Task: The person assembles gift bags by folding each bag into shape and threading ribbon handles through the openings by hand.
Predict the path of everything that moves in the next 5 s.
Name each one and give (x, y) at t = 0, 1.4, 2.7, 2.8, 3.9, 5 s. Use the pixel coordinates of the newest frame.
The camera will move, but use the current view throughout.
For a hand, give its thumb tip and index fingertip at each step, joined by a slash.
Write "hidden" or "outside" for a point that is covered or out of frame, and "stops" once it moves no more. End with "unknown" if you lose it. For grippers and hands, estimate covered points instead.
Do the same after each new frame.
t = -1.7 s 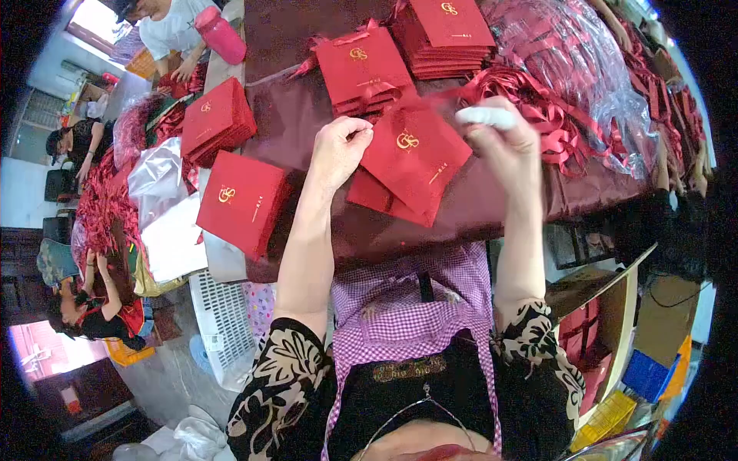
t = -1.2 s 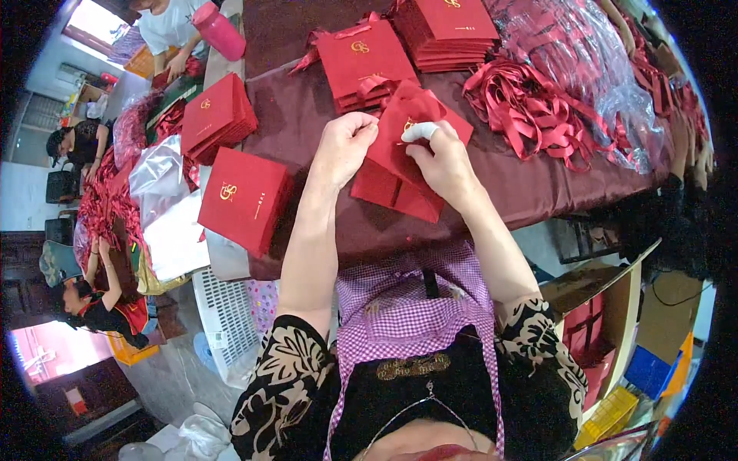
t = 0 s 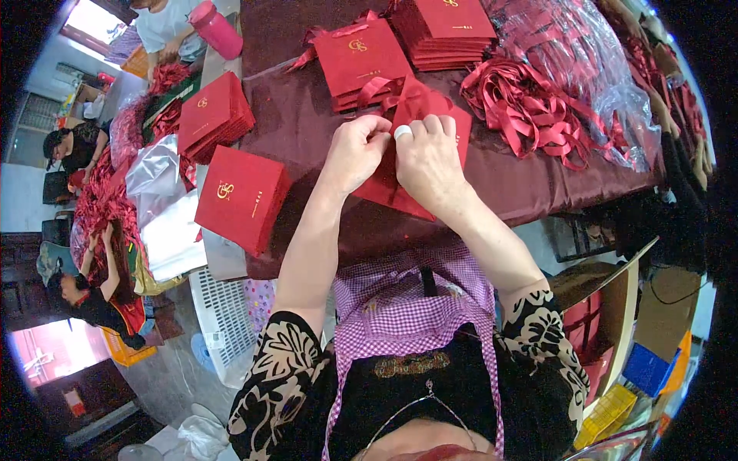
red paper gift bag with gold logo: (432, 115) (440, 168) (434, 175) (435, 175) (345, 30) (362, 50)
red paper gift bag with gold logo: (387, 189) (387, 189) (387, 189) (387, 189) (387, 189) (399, 166)
red satin ribbon handle: (422, 104) (418, 145) (429, 135) (430, 135) (336, 8) (349, 24)
left hand: (385, 134)/(387, 125) (402, 142)/(405, 137) (410, 139)/(418, 135) (411, 140)/(419, 136) (313, 92)/(335, 98) (376, 129)/(362, 135)
right hand: (406, 147)/(407, 141) (421, 129)/(409, 121) (422, 106)/(420, 101) (419, 107)/(418, 102) (393, 41)/(365, 31) (432, 173)/(429, 139)

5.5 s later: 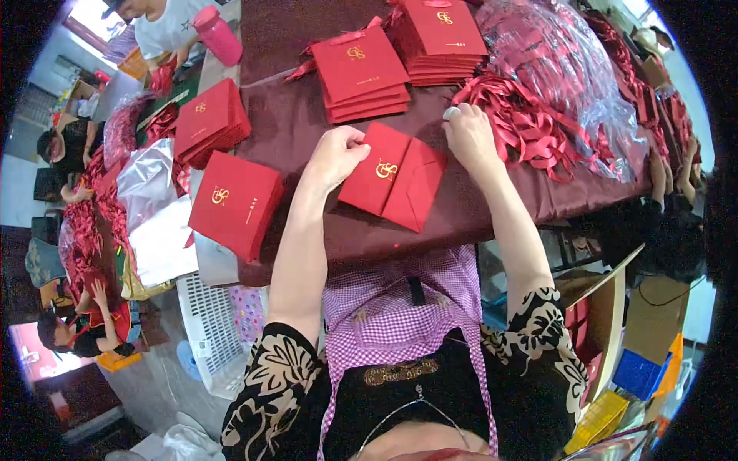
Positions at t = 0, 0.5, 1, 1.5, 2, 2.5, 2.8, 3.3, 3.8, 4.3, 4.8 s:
red paper gift bag with gold logo: (393, 176) (389, 172) (390, 171) (387, 175) (388, 183) (400, 183) (405, 192) (422, 206) (432, 211) (421, 196) (416, 192)
red satin ribbon handle: (457, 101) (432, 129) (447, 116) (445, 117) (446, 117) (451, 113) (451, 103) (455, 106) (456, 109) (380, 132) (393, 135)
left hand: (367, 150)/(363, 140) (367, 148)/(368, 141) (373, 150)/(377, 138) (374, 150)/(376, 139) (374, 150)/(377, 137) (380, 152)/(390, 142) (388, 153)/(398, 144) (394, 159)/(402, 152) (395, 154)/(396, 150) (335, 115)/(343, 119) (376, 144)/(371, 134)
right hand: (446, 125)/(449, 116) (409, 135)/(406, 126) (397, 148)/(397, 139) (396, 148)/(395, 139) (396, 146)/(395, 140) (404, 144)/(400, 128) (413, 156)/(405, 135) (412, 164)/(416, 150) (416, 151)/(415, 145) (431, 141)/(430, 137) (431, 137)/(430, 134)

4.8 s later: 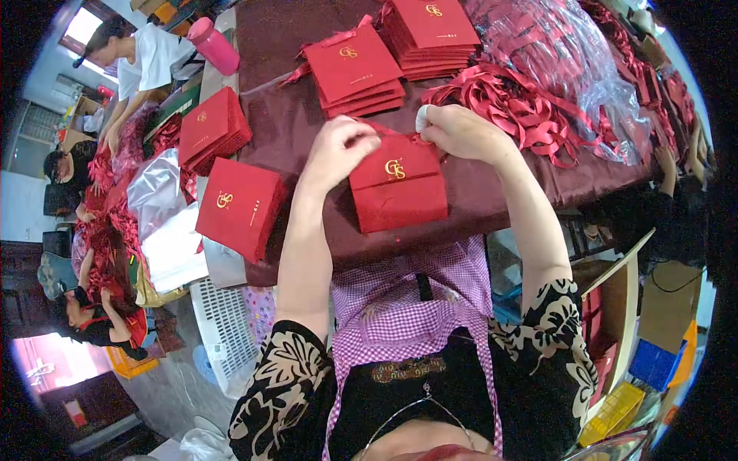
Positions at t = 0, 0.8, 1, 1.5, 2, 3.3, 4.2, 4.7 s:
red paper gift bag with gold logo: (398, 182) (412, 169) (415, 170) (417, 167) (421, 170) (420, 162) (431, 185) (437, 206)
red satin ribbon handle: (390, 131) (441, 115) (439, 114) (420, 135) (421, 136) (428, 126) (417, 167) (394, 156)
left hand: (373, 141)/(368, 131) (370, 147)/(373, 148) (371, 150)/(377, 150) (375, 155)/(385, 149) (381, 159)/(391, 151) (383, 155)/(390, 145) (398, 162)/(402, 157) (365, 129)/(372, 131)
right hand: (427, 130)/(426, 128) (504, 112)/(494, 94) (481, 130)/(474, 118) (403, 169)/(403, 163) (404, 168)/(409, 167) (406, 159)/(410, 158) (421, 152)/(411, 145) (435, 173)/(430, 171)

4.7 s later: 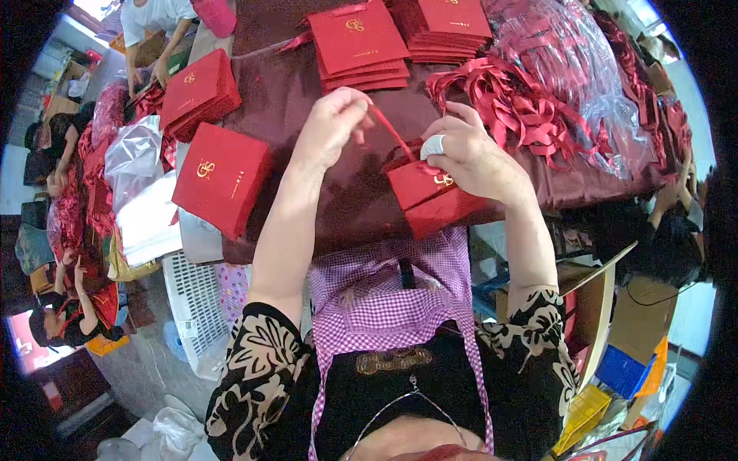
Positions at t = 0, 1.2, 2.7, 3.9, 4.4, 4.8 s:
red paper gift bag with gold logo: (436, 194) (419, 161) (389, 140) (397, 172) (395, 184) (408, 176)
red satin ribbon handle: (395, 136) (427, 119) (364, 85) (383, 102) (383, 102) (385, 109)
red satin ribbon handle: hidden (467, 99) (444, 85) (443, 89) (441, 90) (436, 88)
left hand: (368, 105)/(374, 107) (398, 127)/(409, 124) (363, 119)/(364, 109) (381, 137)/(386, 121) (382, 137)/(387, 121) (385, 135)/(396, 126)
right hand: (437, 159)/(433, 156) (471, 91)/(479, 89) (464, 88)/(463, 76) (407, 130)/(409, 121) (411, 132)/(410, 128) (410, 132)/(408, 111)

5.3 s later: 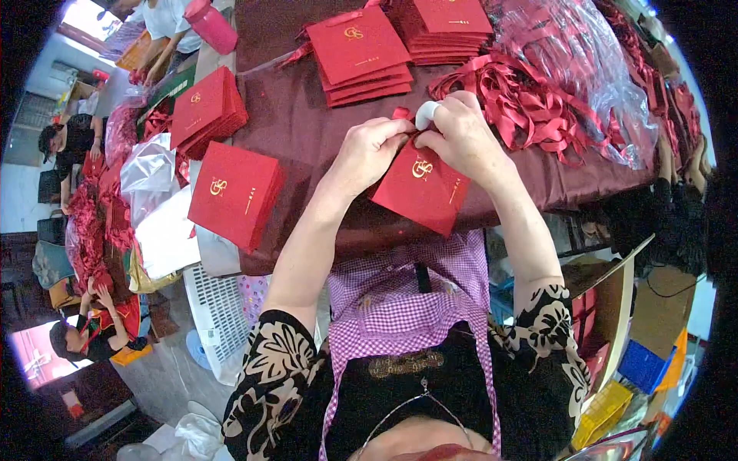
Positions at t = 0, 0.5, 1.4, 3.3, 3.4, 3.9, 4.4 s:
red paper gift bag with gold logo: (423, 182) (427, 185) (387, 151) (413, 160) (414, 160) (421, 161) (422, 157)
red satin ribbon handle: (400, 114) (359, 177) (350, 102) (373, 110) (373, 111) (382, 112) (379, 113)
red satin ribbon handle: (442, 90) (392, 119) (415, 105) (431, 121) stops
left hand: (404, 136)/(410, 127) (360, 115)/(361, 112) (350, 137)/(344, 138) (368, 140)/(372, 142) (370, 141)/(374, 143) (382, 142)/(386, 144) (383, 145)/(392, 142)
right hand: (424, 140)/(427, 123) (441, 125)/(436, 125) (466, 104)/(460, 88) (482, 138)/(486, 125) (485, 140)/(489, 127) (416, 164)/(414, 154) (408, 158)/(406, 148)

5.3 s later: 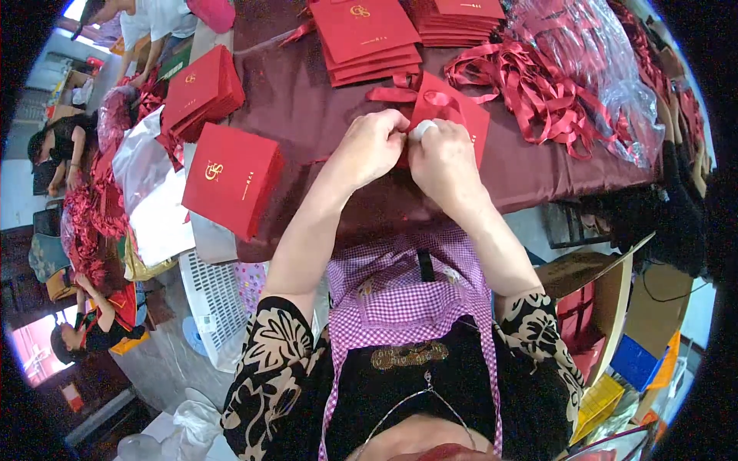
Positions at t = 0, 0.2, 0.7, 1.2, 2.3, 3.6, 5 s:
red paper gift bag with gold logo: (447, 129) (453, 128) (453, 118) (449, 151) (467, 180) (441, 178) (348, 20)
red satin ribbon handle: (394, 92) (396, 97) (405, 92) (419, 99) (410, 128) (408, 109) hidden
red satin ribbon handle: (441, 101) (444, 105) (446, 101) (451, 93) (458, 142) (438, 136) outside
left hand: (397, 134)/(403, 126) (402, 140)/(408, 130) (413, 143)/(419, 135) (420, 147)/(428, 139) (366, 90)/(369, 95) (420, 134)/(428, 136) outside
right hand: (418, 144)/(419, 140) (421, 150)/(422, 147) (431, 149)/(433, 141) (444, 144)/(436, 127) (476, 141)/(473, 136) (425, 110)/(430, 106) (397, 26)/(368, 4)

